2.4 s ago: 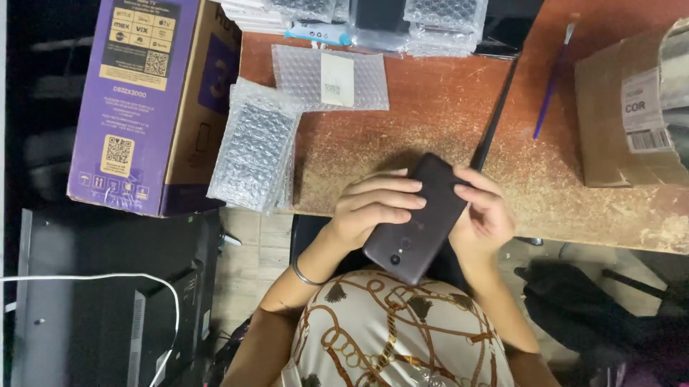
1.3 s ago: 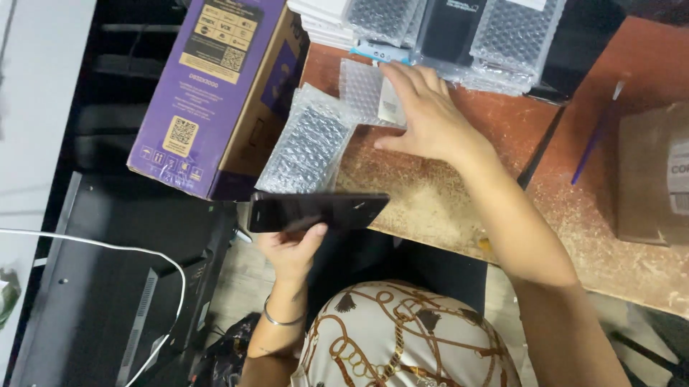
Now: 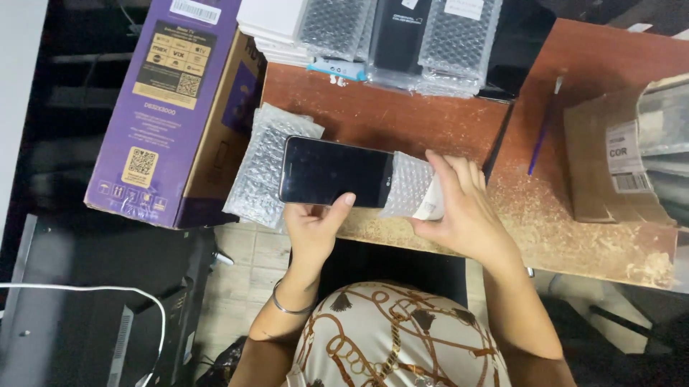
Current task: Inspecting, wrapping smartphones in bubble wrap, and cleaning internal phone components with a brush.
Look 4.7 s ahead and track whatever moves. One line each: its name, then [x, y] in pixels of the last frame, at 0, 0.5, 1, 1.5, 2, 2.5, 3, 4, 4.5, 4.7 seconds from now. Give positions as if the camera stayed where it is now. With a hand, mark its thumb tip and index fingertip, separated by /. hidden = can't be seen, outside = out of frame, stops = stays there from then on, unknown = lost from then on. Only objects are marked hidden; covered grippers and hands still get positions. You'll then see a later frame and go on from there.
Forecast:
dark smartphone: [344, 174] [352, 185] [394, 189] hidden hidden hidden hidden hidden hidden hidden
bubble wrap pouch with white label: [417, 188] [423, 204] [430, 211] [441, 216] [446, 226] [439, 205] [468, 209] [477, 184] [477, 193] [467, 192]
left hand: [354, 198]/[327, 171] [363, 216]/[344, 189] [400, 227]/[368, 165] [445, 266]/[436, 206] [422, 218]/[432, 200] [430, 200]/[429, 188] [450, 207]/[449, 190] [465, 209]/[468, 157] [461, 190]/[473, 184] [459, 187]/[470, 184]
right hand: [414, 225]/[428, 153] [420, 239]/[435, 171] [411, 241]/[442, 183] [408, 240]/[453, 188] [440, 240]/[457, 195] [441, 220]/[457, 207] [446, 219]/[467, 207] [470, 198]/[473, 186] [470, 194]/[492, 189] [468, 188]/[474, 189]

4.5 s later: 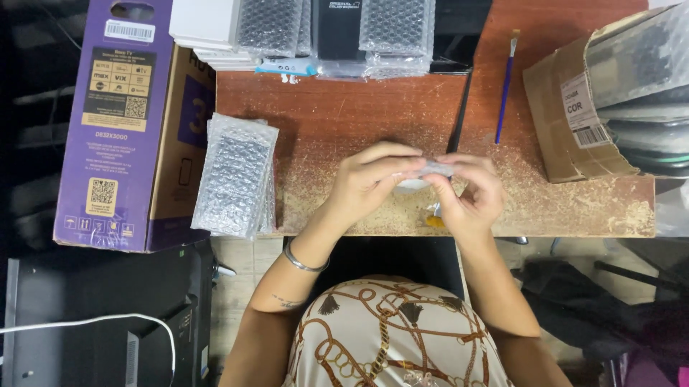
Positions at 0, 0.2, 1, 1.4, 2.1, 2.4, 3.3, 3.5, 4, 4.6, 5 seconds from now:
bubble wrap pouch with white label: [420, 173] [412, 172] [401, 190] [293, 176] [237, 171] [230, 172] [241, 168] [236, 171] [223, 173] [217, 157] [217, 157]
bunch of sleeved phone parts: hidden hidden hidden hidden hidden hidden hidden hidden outside outside [688, 100]
left hand: [414, 171]/[424, 163] [412, 168]/[420, 163] [383, 178]/[376, 158] [266, 190]/[218, 145] [207, 203]/[187, 168] [154, 180]/[191, 142] [204, 170]/[206, 137] [208, 169]/[193, 137] [236, 209]/[209, 196] [270, 204]/[240, 171] [279, 203]/[243, 168]
right hand: [424, 173]/[445, 165] [423, 167]/[428, 167] [411, 205]/[424, 169] [311, 186]/[309, 175] [256, 165]/[272, 145] [233, 173]/[262, 133] [249, 165]/[274, 131] [271, 176]/[289, 132] [561, 182]/[562, 167] outside outside

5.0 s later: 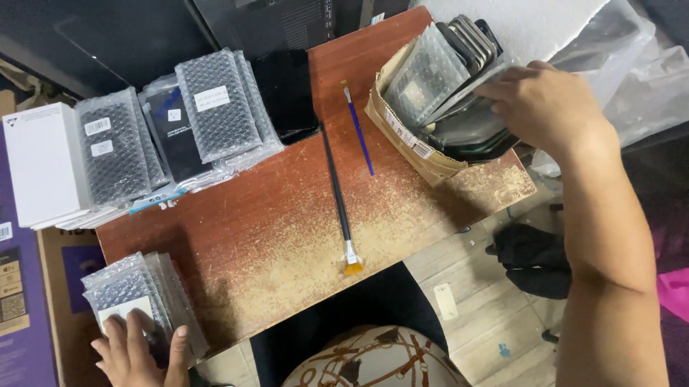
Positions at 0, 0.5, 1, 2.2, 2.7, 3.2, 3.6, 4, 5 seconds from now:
bubble-wrapped phone part: [425, 77] [425, 77] [425, 77] [425, 77] [425, 77] [414, 85] [423, 75] [436, 63] [433, 54]
bunch of sleeved phone parts: [474, 95] [466, 92] [475, 106] [470, 109] [467, 118] [463, 121] [484, 107] [506, 99] [484, 77]
left hand: [186, 328]/[136, 313] [188, 334]/[131, 313] [190, 329]/[135, 313] [180, 323]/[131, 316] [434, 159]/[437, 140] [418, 106]/[418, 83] [431, 116]/[425, 88] [490, 141]/[501, 120] [462, 123]/[477, 103]
right hand: [495, 102]/[478, 91] [492, 75]/[487, 69] [507, 106]/[505, 98] [511, 128]/[506, 115] [470, 142]/[468, 128] [474, 155]/[468, 132] [527, 156]/[520, 129] [524, 142]/[518, 139] [518, 153]/[518, 150]

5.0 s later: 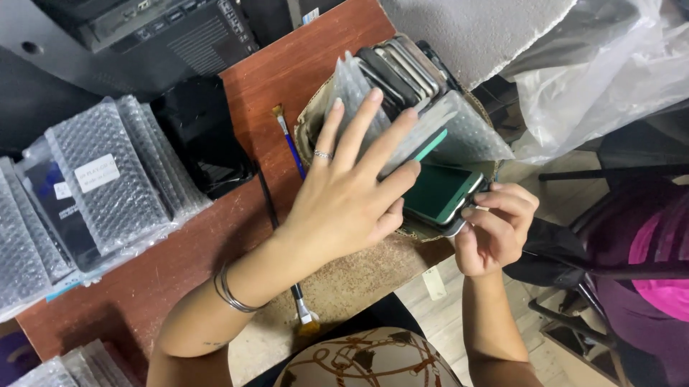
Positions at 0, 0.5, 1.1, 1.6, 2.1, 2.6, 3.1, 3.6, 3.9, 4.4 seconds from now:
phone with exposed internals: [439, 193] [451, 195] [456, 196] [439, 207] [438, 208] [439, 201] [435, 192] [430, 193] [310, 238] [196, 354]
bubble-wrapped phone part: [350, 108] [346, 113] [352, 115] [345, 113] [347, 112] [343, 108] [343, 112] [345, 122] [345, 122] hidden
bunch of sleeved phone parts: [420, 131] [426, 136] [429, 129] [428, 123] [430, 118] [431, 107] [430, 109] [431, 116] stops
left hand: [396, 194]/[411, 171] [428, 228]/[421, 178] [420, 197]/[426, 208] [426, 225]/[415, 193] [425, 224]/[421, 194] [429, 220]/[421, 183] [426, 212]/[427, 177] [402, 178]/[398, 179] [229, 234]/[240, 223] [137, 381]/[167, 336]
right hand: [468, 226]/[468, 217] [470, 221]/[466, 216] [471, 217]/[465, 210] [472, 219]/[450, 197] [462, 218]/[458, 204] [458, 220]/[460, 200] [449, 219]/[451, 197] [454, 217]/[448, 188] [455, 225]/[452, 199] [241, 376]/[238, 323]

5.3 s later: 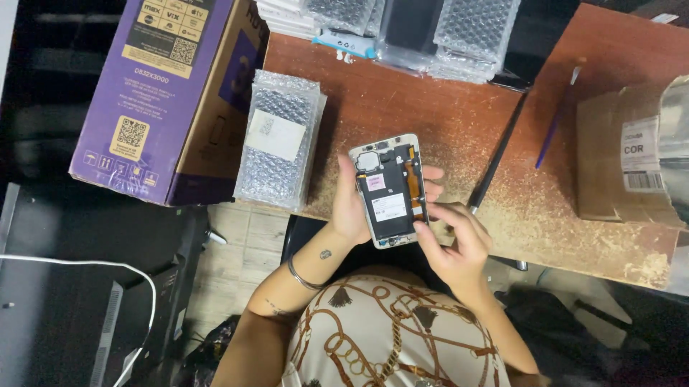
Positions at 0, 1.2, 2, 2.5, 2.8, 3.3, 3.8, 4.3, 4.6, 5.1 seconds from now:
phone with exposed internals: [392, 190] [390, 184] [388, 186] [401, 215] [402, 206] [431, 216] [434, 220] [436, 225] [438, 218] [440, 242]
left hand: [332, 158]/[433, 170] [340, 153]/[422, 155] [333, 160]/[421, 158] [367, 164]/[449, 158] [366, 163]/[448, 143] [423, 187]/[434, 162] [415, 197]/[416, 171] [422, 198]/[421, 169] [434, 194]/[444, 191] [436, 194]/[446, 186]
right hand: [413, 219]/[428, 207] [406, 234]/[405, 225] [406, 236]/[405, 234] [394, 230]/[401, 225] [391, 224]/[424, 188] [434, 198]/[461, 184] [470, 210]/[468, 195] [474, 219]/[467, 205] [471, 215]/[467, 199] [467, 205]/[465, 190]

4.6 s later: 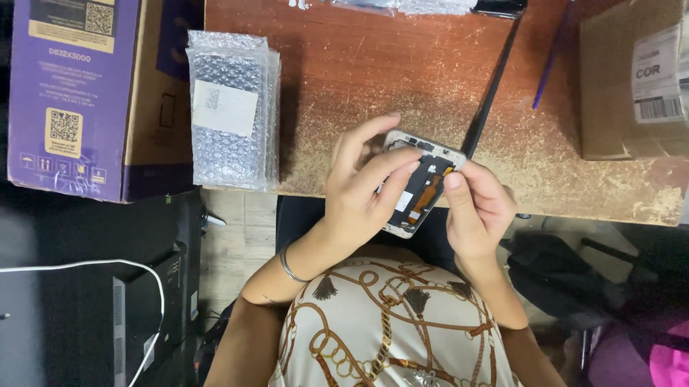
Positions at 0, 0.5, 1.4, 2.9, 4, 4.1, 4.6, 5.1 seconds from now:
phone with exposed internals: [418, 185] [423, 212] [415, 234] [417, 241] [419, 197] [423, 197] [425, 199] [424, 193]
left hand: [408, 159]/[418, 154] [413, 158]/[424, 146] [404, 183]/[411, 169] [417, 195]/[421, 174] [421, 199]/[392, 120] [410, 188]/[403, 123] [410, 193]/[410, 131] [402, 187]/[415, 142]
right hand: [458, 176]/[451, 158] [451, 166]/[447, 148] [438, 191]/[432, 167] [449, 220]/[432, 179] [456, 195]/[452, 175] [464, 189]/[452, 172] [464, 191]/[455, 173] [466, 189]/[455, 179]

